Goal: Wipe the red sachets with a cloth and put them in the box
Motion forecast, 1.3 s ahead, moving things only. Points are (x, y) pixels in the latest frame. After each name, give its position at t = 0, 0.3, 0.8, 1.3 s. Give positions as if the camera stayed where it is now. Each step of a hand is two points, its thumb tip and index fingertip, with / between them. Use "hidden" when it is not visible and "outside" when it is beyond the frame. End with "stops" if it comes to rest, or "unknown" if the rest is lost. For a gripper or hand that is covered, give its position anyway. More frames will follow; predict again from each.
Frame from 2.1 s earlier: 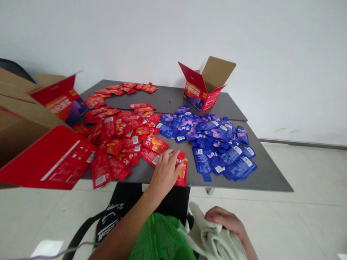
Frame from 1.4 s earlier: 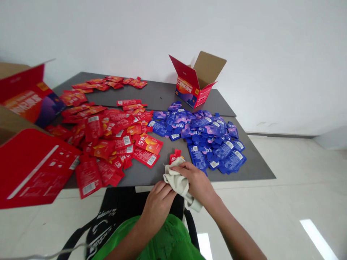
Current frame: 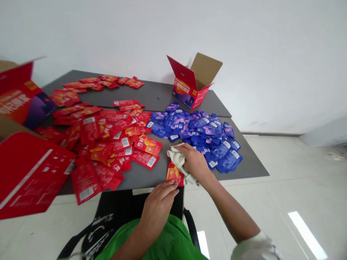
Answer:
pale cloth: (180, 161) (179, 187) (184, 169) (179, 161)
red sachet: (175, 173) (176, 160) (173, 176) (174, 174)
right hand: (184, 157)/(174, 148) (184, 180)/(171, 169) (186, 163)/(176, 151) (186, 158)/(175, 148)

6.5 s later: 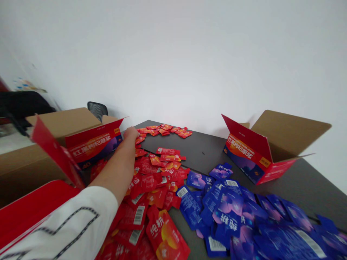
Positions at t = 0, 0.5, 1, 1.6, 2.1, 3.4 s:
red sachet: hidden (176, 108) hidden outside outside outside
left hand: (140, 132)/(136, 130) (170, 102)/(171, 103) unknown

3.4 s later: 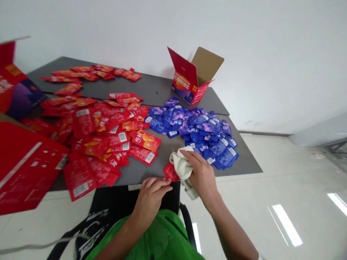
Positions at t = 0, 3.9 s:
left hand: (164, 185)/(173, 188) (211, 128)/(197, 146)

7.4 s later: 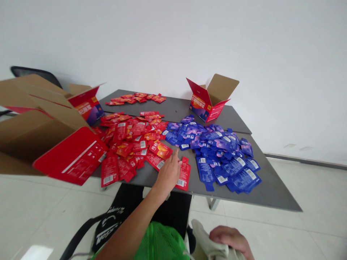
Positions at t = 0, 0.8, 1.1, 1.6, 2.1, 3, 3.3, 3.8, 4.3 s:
pale cloth: (213, 247) (182, 186) (185, 167) (184, 175) (183, 180) (197, 179) (208, 199) (208, 199) (201, 204)
red sachet: (183, 175) (183, 163) (180, 180) (176, 181) (180, 168) (181, 172) (183, 170) stops
left hand: (180, 163)/(178, 151) (179, 200)/(184, 197) (176, 195)/(185, 191) (175, 196)/(183, 193) (174, 196)/(183, 195) (178, 192)/(185, 183) (184, 191)/(187, 178) (190, 190)/(189, 173) (185, 184)/(185, 170)
right hand: (215, 243)/(209, 243) (186, 184)/(177, 173) (190, 167)/(180, 157) (188, 172)/(178, 162) (185, 176)/(176, 166) (199, 169)/(195, 157) (210, 196)/(210, 182) (210, 203)/(211, 188) (203, 201)/(201, 187)

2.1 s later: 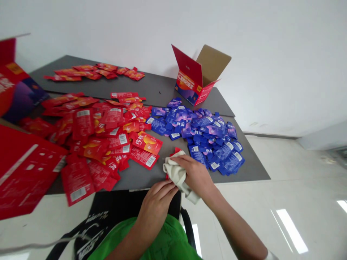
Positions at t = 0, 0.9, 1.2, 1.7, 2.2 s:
pale cloth: (178, 173) (197, 174) (207, 190) (203, 185) (198, 193)
left hand: (171, 192)/(180, 188) (174, 186)/(181, 176) (179, 182)/(181, 169) (185, 180)/(183, 164) (180, 176)/(179, 161)
right hand: (180, 169)/(169, 159) (197, 162)/(193, 150) (209, 187)/(207, 173) (205, 189)/(205, 175) (200, 191)/(196, 177)

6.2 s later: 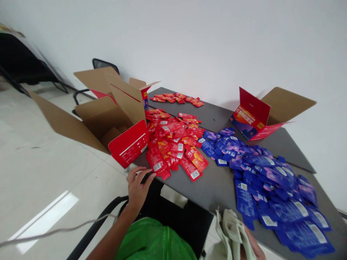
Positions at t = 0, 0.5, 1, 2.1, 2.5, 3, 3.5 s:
pale cloth: (233, 235) (233, 237) (232, 239) (232, 245) stops
red sachet: (156, 160) (152, 163) (156, 159) (150, 167) (156, 159) stops
left hand: (153, 173)/(151, 170) (151, 176)/(145, 171) (151, 176)/(155, 172) (148, 178)/(148, 176) (156, 167)/(153, 170) (153, 169)/(149, 169) (152, 171)/(144, 169)

